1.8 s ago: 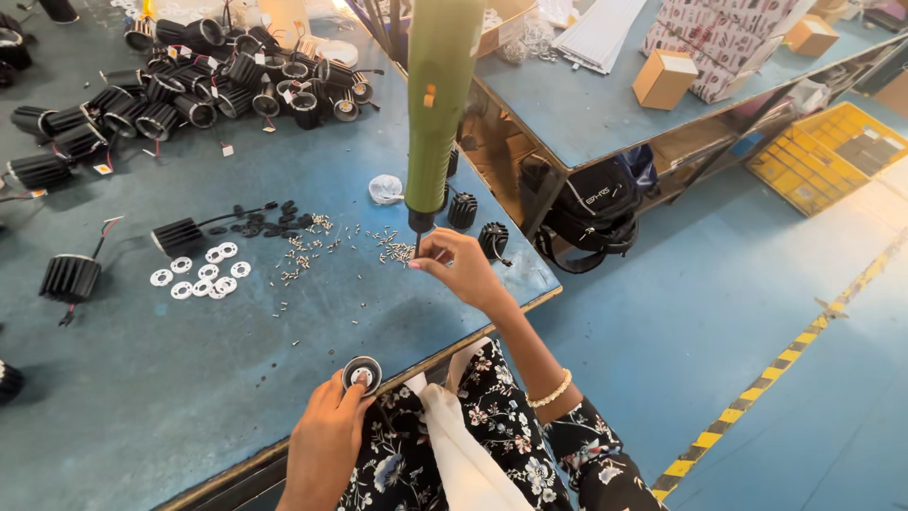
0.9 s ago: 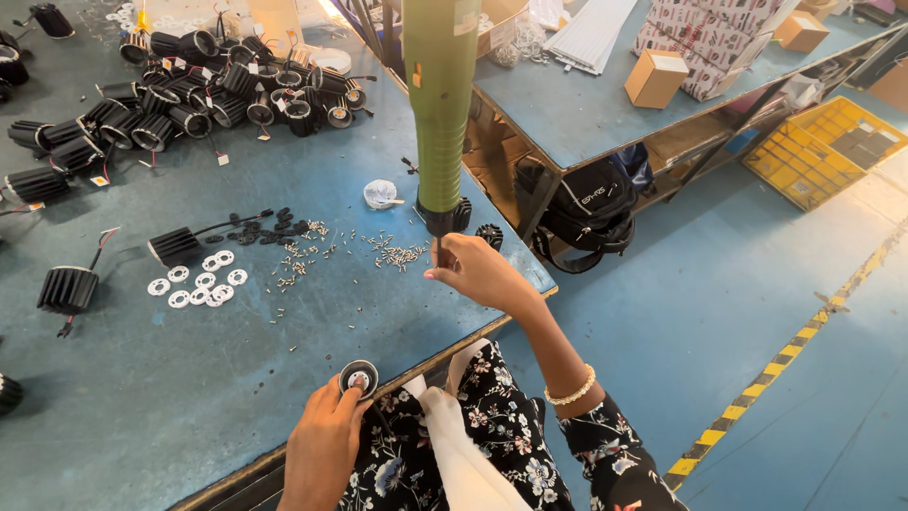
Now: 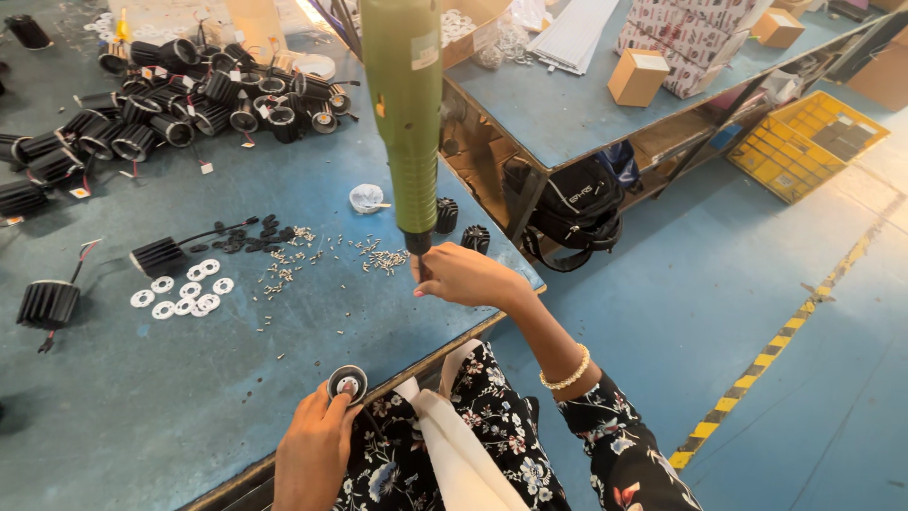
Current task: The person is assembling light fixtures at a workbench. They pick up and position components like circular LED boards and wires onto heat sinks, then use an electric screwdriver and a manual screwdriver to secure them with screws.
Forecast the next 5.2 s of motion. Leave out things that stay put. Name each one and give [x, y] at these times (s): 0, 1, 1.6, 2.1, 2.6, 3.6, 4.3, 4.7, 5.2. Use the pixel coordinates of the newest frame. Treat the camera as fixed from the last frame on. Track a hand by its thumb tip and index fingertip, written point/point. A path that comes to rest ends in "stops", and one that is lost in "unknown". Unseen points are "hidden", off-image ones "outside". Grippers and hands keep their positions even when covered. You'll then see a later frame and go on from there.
green electric screwdriver: [406, 121] [389, 121] [393, 220] [344, 267] [338, 272] [371, 217] [438, 219] [432, 231] [430, 248]
black finned heat sink with LED and wire: [348, 385] [342, 392] [352, 387] [356, 378] [357, 378] [352, 375] [324, 348] [334, 343] [334, 343]
small silver screw: [421, 284] [408, 266] [322, 365] [291, 402] hidden hidden hidden hidden hidden
left hand: [356, 412]/[344, 393] [353, 419]/[343, 396] [359, 410]/[342, 389] [361, 405]/[344, 386] [362, 404]/[343, 387] [356, 399]/[342, 388] [333, 374]/[307, 327] [263, 324]/[251, 316] [253, 314]/[252, 314]
right hand: [414, 294]/[430, 287] [406, 193]/[383, 89] [383, 249]/[358, 220] [334, 303]/[324, 266] [327, 310]/[315, 273] [372, 248]/[345, 229] [440, 240]/[421, 223] [430, 249]/[412, 229] [419, 261]/[396, 253]

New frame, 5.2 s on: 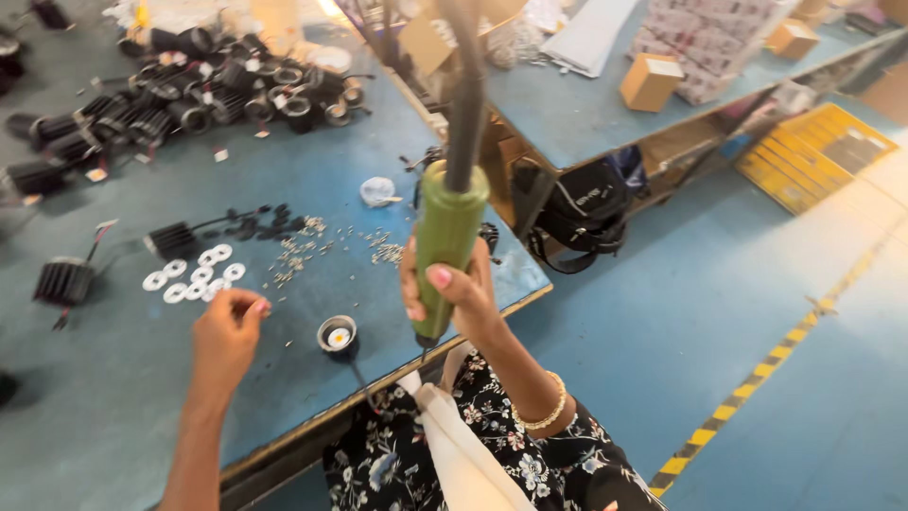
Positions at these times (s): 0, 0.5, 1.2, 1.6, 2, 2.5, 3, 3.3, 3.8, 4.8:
green electric screwdriver: [445, 255] [443, 245] [443, 257] [444, 256] [440, 255] [485, 218] [485, 224] [467, 227] [464, 249] [396, 254]
black finned heat sink with LED and wire: [338, 339] [338, 339] [338, 339] [338, 339] [338, 339] [338, 339] [332, 353] [339, 358] [345, 369] [350, 369]
small silver screw: [265, 302] [372, 388] [380, 391] [381, 393] [380, 393] [378, 370] [380, 371] [363, 377] [324, 383] [303, 378]
left hand: [259, 303]/[257, 303] [365, 397]/[349, 364] [372, 404]/[357, 371] [371, 403]/[355, 369] [377, 403]/[356, 368] [347, 364]/[289, 331] [342, 366]/[307, 319] [359, 365]/[318, 333] [352, 392]/[331, 371] [354, 397]/[340, 378]
right hand: [434, 270]/[409, 257] [447, 279]/[402, 257] [445, 289]/[402, 268] [448, 292]/[400, 266] [445, 284]/[400, 262] [491, 248]/[444, 226] [492, 245]/[458, 227] [477, 250]/[442, 234] [468, 285]/[426, 252] [391, 292]/[371, 257]

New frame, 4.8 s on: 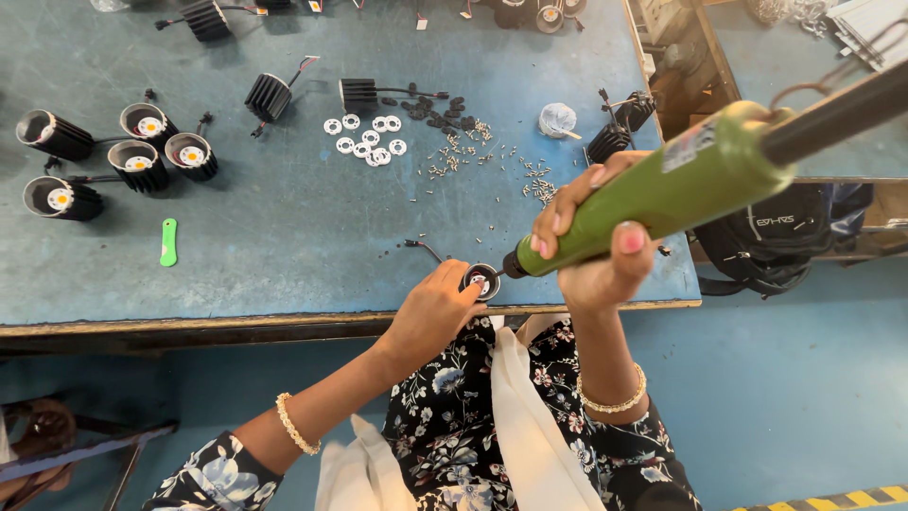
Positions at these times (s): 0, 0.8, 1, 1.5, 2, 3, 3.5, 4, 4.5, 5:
green electric screwdriver: [645, 196] [605, 198] [591, 201] [585, 182] [574, 180] [581, 179] [592, 175] [586, 187] [570, 201] [562, 185]
left hand: [482, 310]/[477, 287] [490, 311]/[474, 293] [490, 308]/[477, 298] [490, 305]/[478, 290] [490, 306]/[479, 291] [497, 305]/[482, 265] [494, 303]/[481, 264] [495, 304]/[482, 260] stops
right hand: [633, 233]/[600, 187] [573, 227]/[568, 184] [562, 232]/[560, 186] [561, 217]/[548, 187] [555, 211]/[536, 177] [558, 209]/[542, 172] [576, 214]/[550, 171] [563, 229]/[542, 184] [516, 233]/[509, 226] [530, 229]/[516, 198]

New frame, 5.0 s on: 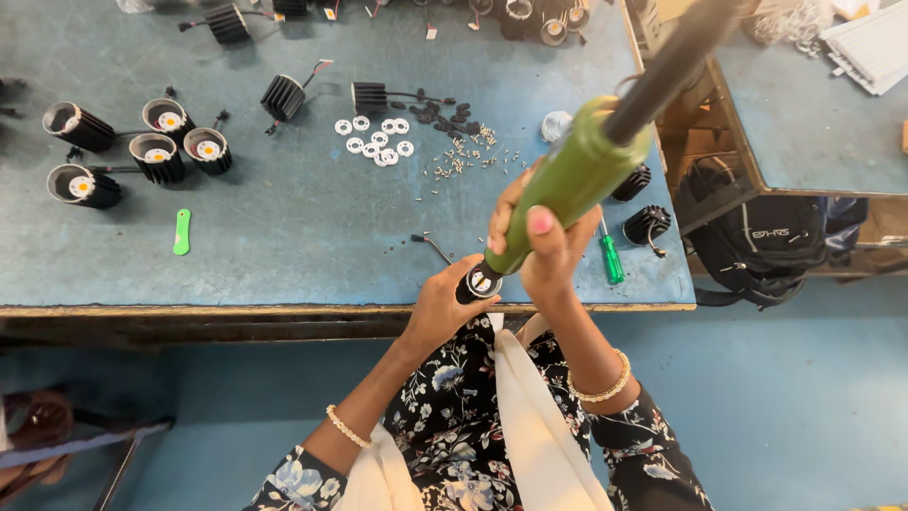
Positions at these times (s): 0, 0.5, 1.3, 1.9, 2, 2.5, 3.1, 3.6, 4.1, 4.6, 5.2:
green electric screwdriver: [567, 182] [686, 36] stops
black finned heat sink with LED and wire: [478, 284] [484, 288] [524, 313] [501, 311] [499, 309] [470, 316] [475, 269] [482, 262] [483, 261] [474, 268] [483, 260]
left hand: [499, 298]/[483, 255] [502, 303]/[496, 267] [533, 333]/[523, 281] [530, 317]/[490, 285] [526, 318]/[486, 286] [485, 343]/[479, 283] [483, 282]/[482, 250] [490, 279]/[486, 249] [487, 280]/[491, 255] [490, 283]/[487, 266] [493, 281]/[493, 257]
right hand: [540, 214]/[525, 190] [716, 189]/[762, 159] [517, 278]/[501, 280] [508, 270]/[499, 278] [509, 270]/[501, 278] [484, 279]/[490, 283] [499, 273]/[500, 268] [493, 280]/[496, 275] [495, 281]/[496, 274] [492, 257]/[470, 245] [470, 132]/[474, 126]

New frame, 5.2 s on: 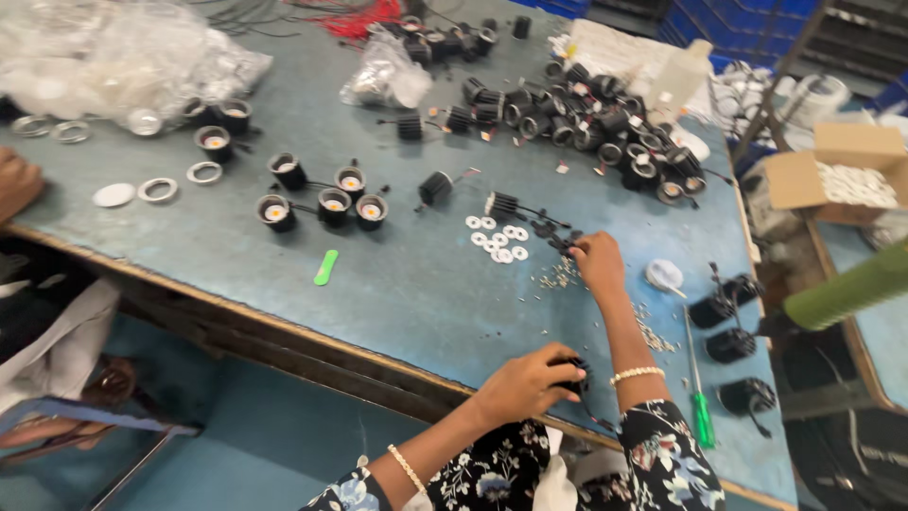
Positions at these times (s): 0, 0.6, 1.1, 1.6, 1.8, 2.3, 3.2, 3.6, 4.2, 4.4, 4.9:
black finned heat sink with LED and wire: [569, 375] [582, 377] [583, 375] [587, 375] [588, 374] [589, 372] [575, 375] [583, 378] stops
small black plastic clip: [573, 248] [604, 278] [608, 369] [608, 370] [608, 370] [607, 369] [592, 386] [595, 387] stops
right hand: [572, 248]/[576, 244] [595, 277]/[599, 276] [609, 377]/[614, 378] [610, 375]/[616, 377] [608, 375]/[615, 378] [608, 375]/[615, 375] [609, 401]/[615, 396] stops

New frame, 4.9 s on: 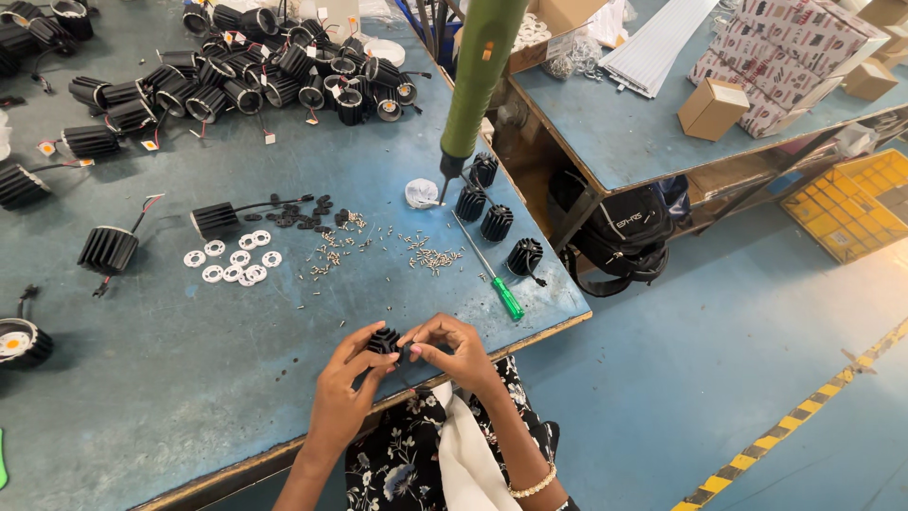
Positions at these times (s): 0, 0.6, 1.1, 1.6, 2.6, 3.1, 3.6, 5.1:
black finned heat sink with LED and wire: [384, 345] [383, 345] [383, 348] [381, 352] [381, 356] [382, 357] [376, 359] [373, 365]
left hand: [388, 366]/[395, 356] [387, 368]/[392, 357] [385, 369]/[390, 361] [383, 373]/[388, 364] [382, 375]/[388, 369] [384, 375]/[388, 368] [384, 385]/[382, 374] [374, 373]/[377, 360]
right hand: [416, 348]/[419, 344] [416, 348]/[420, 344] [414, 350]/[420, 345] [413, 353]/[419, 348] [413, 356]/[418, 351] [415, 355]/[419, 350] [414, 355]/[419, 350] [390, 376]/[385, 371]

